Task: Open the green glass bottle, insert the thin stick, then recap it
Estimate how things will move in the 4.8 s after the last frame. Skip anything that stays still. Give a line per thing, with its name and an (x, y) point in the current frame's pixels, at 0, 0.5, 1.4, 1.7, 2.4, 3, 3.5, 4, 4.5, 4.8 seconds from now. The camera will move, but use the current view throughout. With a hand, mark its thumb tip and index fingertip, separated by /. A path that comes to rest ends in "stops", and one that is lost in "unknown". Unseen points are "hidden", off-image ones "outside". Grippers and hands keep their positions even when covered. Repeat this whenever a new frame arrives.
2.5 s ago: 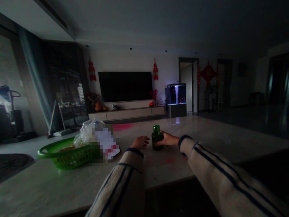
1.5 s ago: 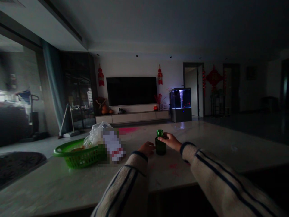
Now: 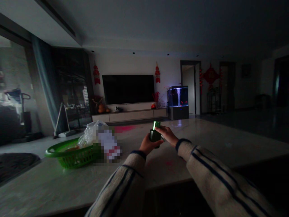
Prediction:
shiny green bottle cap: (157, 125) (159, 129) (158, 130) (159, 130) (158, 129) (155, 127) (156, 128) (160, 132) stops
left hand: (162, 141)/(156, 135) (162, 145)/(155, 139) (161, 145)/(155, 139) (162, 146)/(155, 139) (161, 145)/(155, 138) (160, 142)/(153, 137) (161, 142)/(154, 136) (161, 147)/(155, 138) stops
right hand: (156, 129)/(155, 131) (158, 126)/(159, 126) (159, 126)/(157, 126) (160, 127)/(157, 126) (158, 128)/(160, 126) (159, 127)/(160, 127) (158, 128)/(157, 129) (160, 126)/(163, 131) (159, 129)/(161, 128) (160, 126)/(160, 127)

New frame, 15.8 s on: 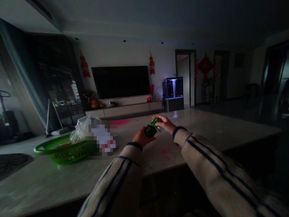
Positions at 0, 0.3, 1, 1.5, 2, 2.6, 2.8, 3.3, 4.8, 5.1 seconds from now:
right hand: (156, 124)/(153, 118) (154, 120)/(155, 116) (155, 123)/(154, 119) (154, 121)/(155, 117) (155, 121)/(155, 118) (155, 120)/(156, 116) (155, 119)/(157, 117) (155, 121)/(156, 118) (158, 117)/(160, 116) (158, 121)/(160, 120)

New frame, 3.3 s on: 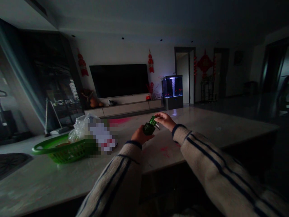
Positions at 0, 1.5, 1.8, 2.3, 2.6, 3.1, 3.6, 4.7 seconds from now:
shiny green bottle cap: (153, 121) (157, 119) (159, 123) (161, 131) (162, 131) (163, 130) (161, 131) (170, 125)
right hand: (155, 120)/(155, 116) (157, 116)/(159, 114) (157, 119)/(159, 119) (158, 128)/(159, 129) (160, 128)/(162, 130) (163, 128)/(156, 127) (166, 135)/(156, 132) (167, 126)/(170, 116)

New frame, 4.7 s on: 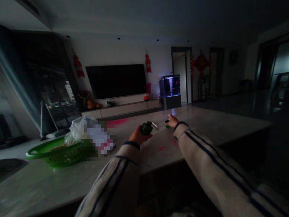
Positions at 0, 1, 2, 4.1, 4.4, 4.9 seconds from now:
green glass bottle: (146, 129) (146, 129) (149, 129) (152, 131) stops
left hand: (152, 136)/(146, 129) (151, 136)/(145, 129) (151, 135)/(145, 127) (143, 133)/(144, 133) stops
right hand: (165, 125)/(168, 116) (148, 130)/(147, 126) (148, 126)/(150, 124) (155, 130)/(155, 130) (157, 130)/(156, 130) (161, 119)/(160, 119)

